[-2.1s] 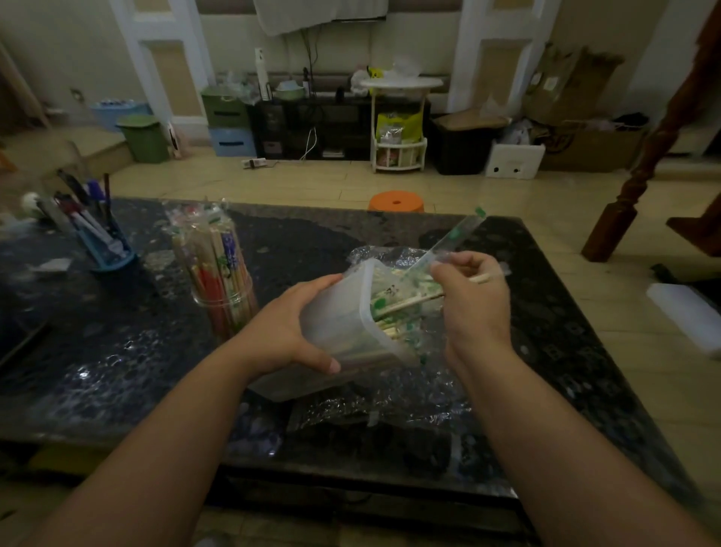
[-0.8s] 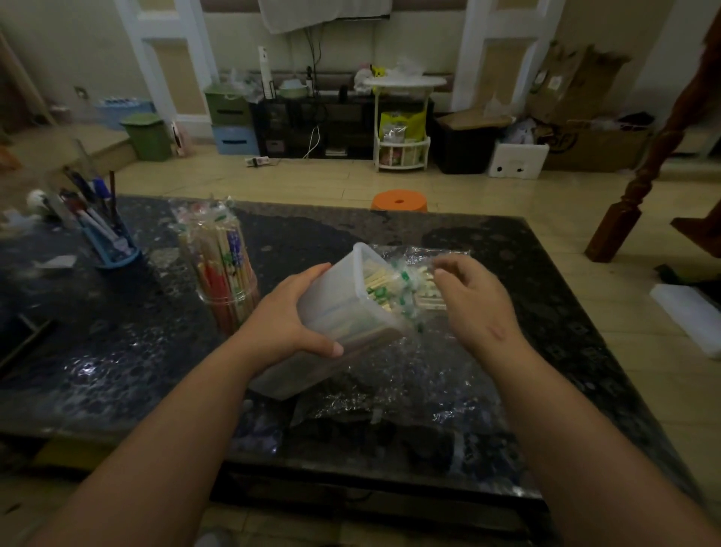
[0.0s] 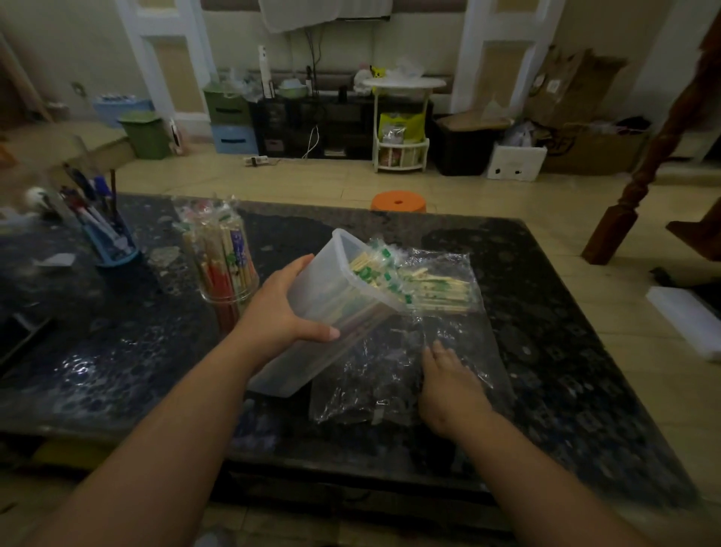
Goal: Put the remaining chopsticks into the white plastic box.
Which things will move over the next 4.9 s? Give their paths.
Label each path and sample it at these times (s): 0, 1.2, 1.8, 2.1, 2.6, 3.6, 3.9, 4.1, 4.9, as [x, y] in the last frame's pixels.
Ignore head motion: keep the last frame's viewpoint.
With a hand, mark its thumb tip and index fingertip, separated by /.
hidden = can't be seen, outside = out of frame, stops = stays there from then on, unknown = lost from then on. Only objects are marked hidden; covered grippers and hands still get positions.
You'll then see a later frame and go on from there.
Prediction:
translucent white plastic box: [323, 312] [325, 302] [327, 305] [330, 308] [322, 312] [331, 313] [335, 313] stops
bunch of wrapped chopsticks: hidden [416, 319] [426, 358] [436, 384] [412, 375] [490, 261] [460, 272] [451, 273] [399, 289]
left hand: [343, 333]/[317, 255] [345, 318]/[307, 245] [347, 322]/[309, 247] [350, 328]/[315, 250] [344, 331]/[310, 251] [345, 342]/[321, 253] [347, 348]/[325, 257] stops
right hand: [428, 385]/[426, 343] [401, 326]/[404, 320] [402, 357]/[400, 340] [412, 379]/[409, 362] [375, 384]/[388, 364] [461, 239]/[448, 253] [409, 273]/[411, 279] [419, 268]/[425, 267] [430, 254]/[425, 243]

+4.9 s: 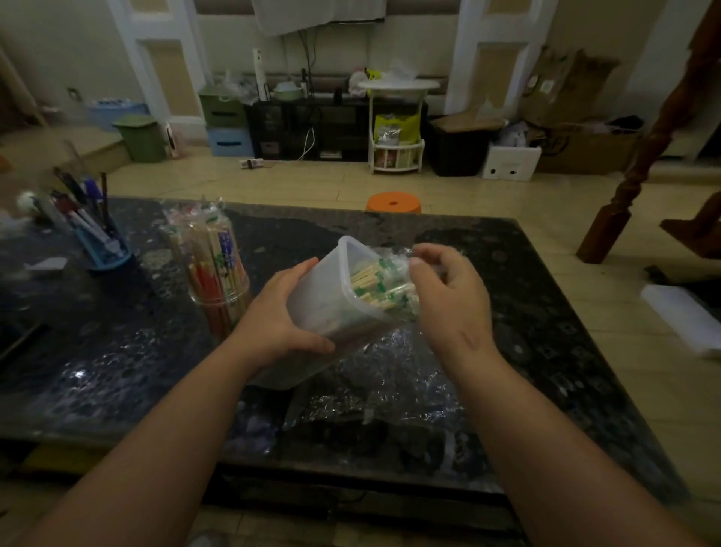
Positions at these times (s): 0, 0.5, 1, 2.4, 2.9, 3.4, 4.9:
translucent white plastic box: [327, 314] [317, 310] [314, 309] [319, 294] [317, 295] [320, 300] [327, 305]
bunch of wrapped chopsticks: hidden hidden hidden [409, 319] [407, 327] [415, 379] [475, 267]
left hand: [334, 345]/[316, 256] [330, 339]/[303, 253] [331, 335]/[302, 252] [337, 316]/[304, 243] [334, 315]/[302, 244] [335, 321]/[304, 244] [338, 341]/[314, 253]
right hand: [415, 254]/[411, 243] [423, 280]/[421, 297] [411, 404]/[413, 398] [378, 326]/[380, 297] [375, 341]/[384, 321] [378, 366]/[372, 345] [469, 236]/[444, 261]

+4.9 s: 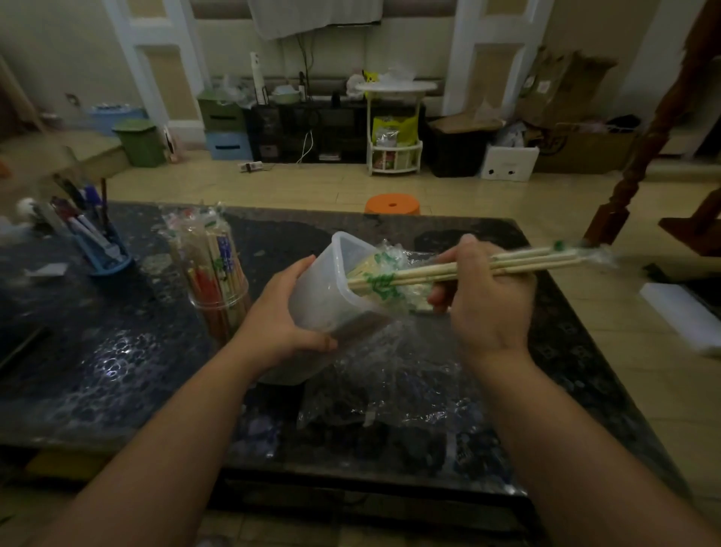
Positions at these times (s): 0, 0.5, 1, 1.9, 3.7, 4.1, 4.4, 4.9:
translucent white plastic box: [327, 308] [332, 312] [332, 311] [322, 307] [316, 296] stops
bunch of wrapped chopsticks: [473, 268] [413, 285] [382, 290] hidden hidden hidden hidden hidden
pile of wrapped chopsticks: [423, 294] [423, 294] [423, 294] [423, 294] [423, 294] [415, 307] [409, 319] [398, 341]
left hand: [338, 343]/[314, 255] [344, 352]/[323, 259] [344, 350]/[323, 257] [336, 336]/[310, 253] [335, 315]/[300, 247] stops
right hand: [467, 238]/[442, 262] [394, 282]/[399, 274] [406, 268]/[391, 255] [406, 319]/[404, 318] [398, 323]/[394, 308] unknown

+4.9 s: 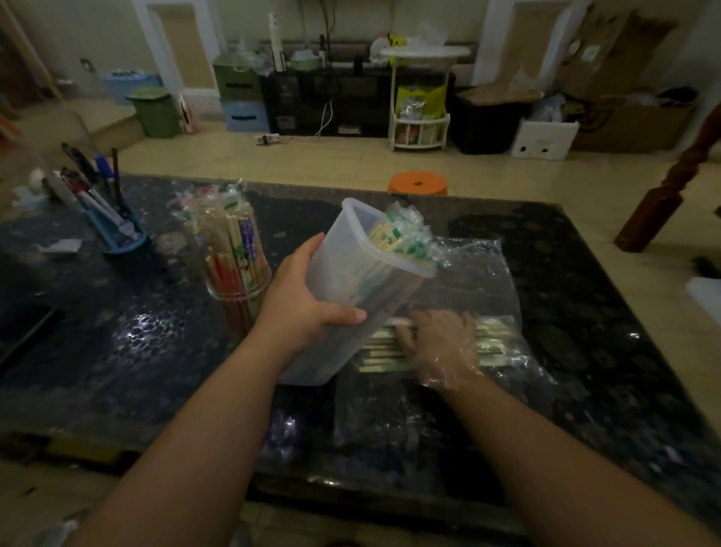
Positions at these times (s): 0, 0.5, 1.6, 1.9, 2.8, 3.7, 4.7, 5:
translucent white plastic box: [349, 291] [346, 300] [362, 303] [363, 304] [352, 305] [353, 306] [367, 313] [364, 311]
pile of wrapped chopsticks: [437, 344] [453, 376] [469, 370] stops
bunch of wrapped chopsticks: hidden hidden [444, 387] [444, 389] [465, 395] [549, 250] [449, 282] [436, 283]
left hand: [370, 315]/[327, 233] [374, 323]/[328, 236] [381, 333]/[338, 238] [382, 333]/[339, 238] [376, 333]/[334, 239] [375, 340]/[338, 239] [382, 359]/[361, 250] [380, 355]/[357, 248]
right hand: [399, 325]/[411, 329] [428, 400]/[423, 376] [414, 392]/[423, 366] [416, 394]/[421, 365] [419, 398]/[418, 382] [517, 226]/[510, 215] [452, 270]/[456, 265] [469, 269]/[462, 263]

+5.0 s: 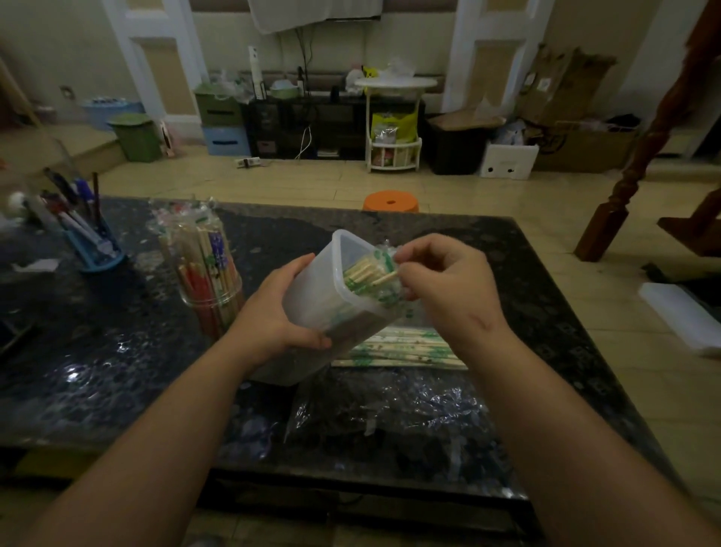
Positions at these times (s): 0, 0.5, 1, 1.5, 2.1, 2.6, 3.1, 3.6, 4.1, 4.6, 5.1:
bunch of wrapped chopsticks: hidden hidden hidden hidden [402, 363] [402, 363] [399, 370] [398, 375] [405, 388] [411, 377] [429, 284]
left hand: [333, 344]/[316, 255] [335, 345]/[319, 255] [332, 331]/[304, 251] [331, 332]/[304, 250] [331, 333]/[304, 249] [333, 332]/[305, 250] [330, 332]/[306, 251] stops
right hand: [402, 266]/[394, 261] [377, 273]/[369, 270] [409, 341]/[408, 351] [403, 402]/[405, 412] [408, 400]/[408, 348] [403, 372]/[390, 347] [406, 389]/[399, 383] [395, 380]/[389, 365] [389, 386]/[384, 369] [373, 392]/[380, 380] [418, 284]/[423, 260]

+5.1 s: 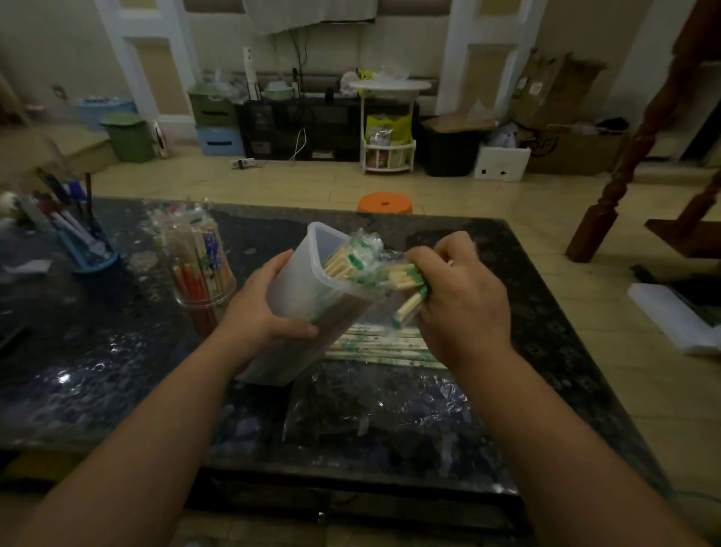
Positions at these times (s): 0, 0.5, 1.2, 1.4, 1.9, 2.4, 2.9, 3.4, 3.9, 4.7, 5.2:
translucent white plastic box: [304, 305] [309, 308] [318, 310] [319, 310] [316, 309] stops
bunch of wrapped chopsticks: [420, 284] [473, 250] [429, 258] [424, 267] [379, 276] hidden hidden hidden hidden hidden hidden
left hand: [320, 331]/[297, 250] [324, 335]/[301, 253] [328, 344]/[311, 256] [327, 344]/[312, 255] [327, 342]/[311, 256] [331, 340]/[311, 253] [324, 333]/[300, 252] stops
right hand: [410, 284]/[415, 261] [448, 219]/[438, 230] [378, 261]/[391, 258] [441, 233]/[439, 243] [417, 236]/[409, 235] [357, 277]/[353, 246] [424, 265]/[412, 277] [395, 392]/[399, 408] [402, 411]/[405, 410] [399, 372]/[401, 332] [384, 374]/[391, 363]

